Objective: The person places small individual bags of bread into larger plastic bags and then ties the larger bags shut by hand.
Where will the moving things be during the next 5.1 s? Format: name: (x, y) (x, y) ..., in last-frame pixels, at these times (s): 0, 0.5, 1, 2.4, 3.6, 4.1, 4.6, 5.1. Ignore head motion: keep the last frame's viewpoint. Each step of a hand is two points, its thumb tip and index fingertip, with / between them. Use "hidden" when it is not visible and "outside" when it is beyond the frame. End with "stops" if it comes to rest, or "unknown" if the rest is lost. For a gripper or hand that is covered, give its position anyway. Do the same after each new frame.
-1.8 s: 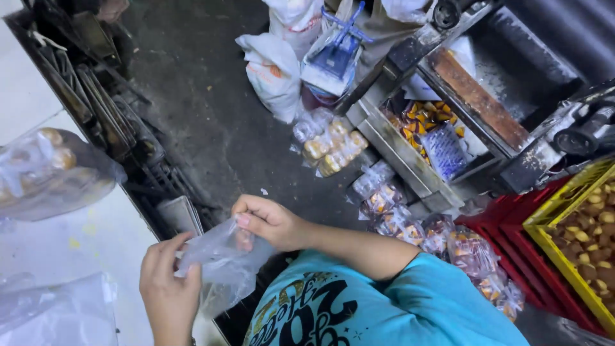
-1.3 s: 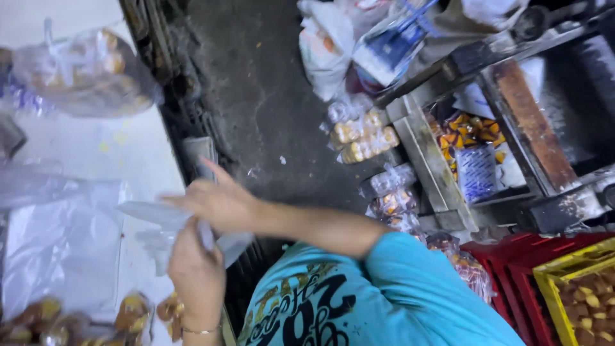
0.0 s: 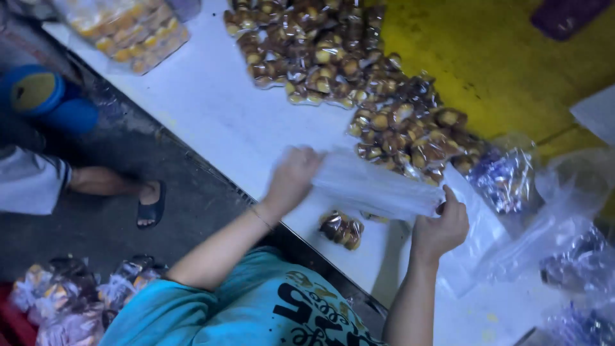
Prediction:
translucent plastic carrier bag: (375, 187) (302, 148) (268, 155) (259, 153) (275, 100) (274, 103) (250, 76) (268, 130)
small clear bread packet: (375, 177) (375, 177) (375, 177) (283, 147) (272, 97) (264, 98) (240, 76) hidden
bunch of small bread packets: (389, 156) (389, 156) (389, 156) (389, 156) (385, 146) (378, 189) hidden hidden
small clear bread packet: hidden hidden hidden hidden hidden (373, 116) (381, 133) (301, 55)
left hand: (312, 178)/(329, 162) (256, 125)/(274, 103) (241, 116)/(245, 124) (286, 121)/(282, 120) (267, 81)/(282, 95) (283, 75)/(307, 92) (256, 46)/(279, 66) (264, 89)/(291, 94)
right hand: (427, 202)/(434, 190) (341, 177)/(350, 166) (293, 198)/(293, 195) (286, 159)/(304, 149) (346, 144)/(380, 124) (365, 149)/(366, 142) (391, 148)/(397, 134) (268, 136)/(271, 133)

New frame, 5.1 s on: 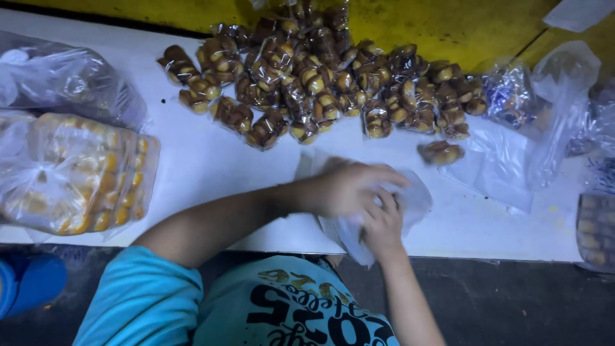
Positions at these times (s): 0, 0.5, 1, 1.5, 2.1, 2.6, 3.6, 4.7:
translucent plastic carrier bag: (370, 211) (338, 196) (371, 210) (377, 212) (332, 177) (362, 179) (363, 202) (382, 199)
small clear bread packet: (441, 152) (441, 152) (459, 150) (412, 85) (428, 169) (419, 170) (452, 188) hidden
small clear bread packet: (377, 119) (377, 119) (377, 119) (377, 119) (377, 119) (377, 119) (362, 121) (382, 196)
small clear bread packet: (404, 111) (404, 111) (404, 111) (404, 111) (404, 111) (404, 111) (384, 110) (412, 163)
left hand: (360, 185)/(392, 175) (306, 150)/(325, 139) (326, 188)/(339, 173) (330, 194)/(342, 176) (325, 134)/(329, 127) (361, 129)/(363, 107) (343, 148)/(334, 110) (389, 146)/(398, 109)
right hand: (353, 209)/(353, 205) (318, 179)/(316, 174) (409, 168)/(417, 154) (391, 96)/(408, 85) (430, 172)/(432, 165) (379, 223)/(374, 189) (353, 130)/(359, 119) (409, 146)/(404, 148)

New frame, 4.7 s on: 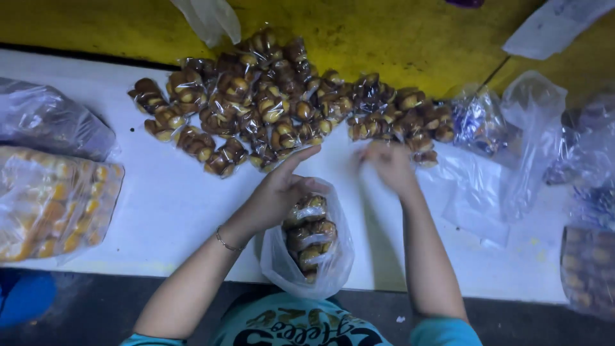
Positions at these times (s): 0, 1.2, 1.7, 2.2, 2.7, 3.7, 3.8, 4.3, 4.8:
translucent plastic carrier bag: (307, 238) (331, 231) (331, 244) (351, 247) (347, 244) (330, 251) (330, 256) (338, 249) (341, 258)
left hand: (316, 184)/(327, 146) (306, 172)/(312, 157) (374, 161)/(390, 162) (326, 228)/(324, 232) (337, 237)/(322, 215) (350, 234)/(346, 235) (349, 224)/(346, 226) (332, 206)/(327, 208) (354, 250)/(357, 246)
right hand: (367, 178)/(364, 178) (311, 182)/(299, 180) (327, 255)/(338, 215) (408, 227)/(398, 227) (384, 224)/(380, 230) (358, 205)/(355, 213) (353, 220)/(359, 198) (375, 268)/(366, 274) (377, 240)/(375, 230)

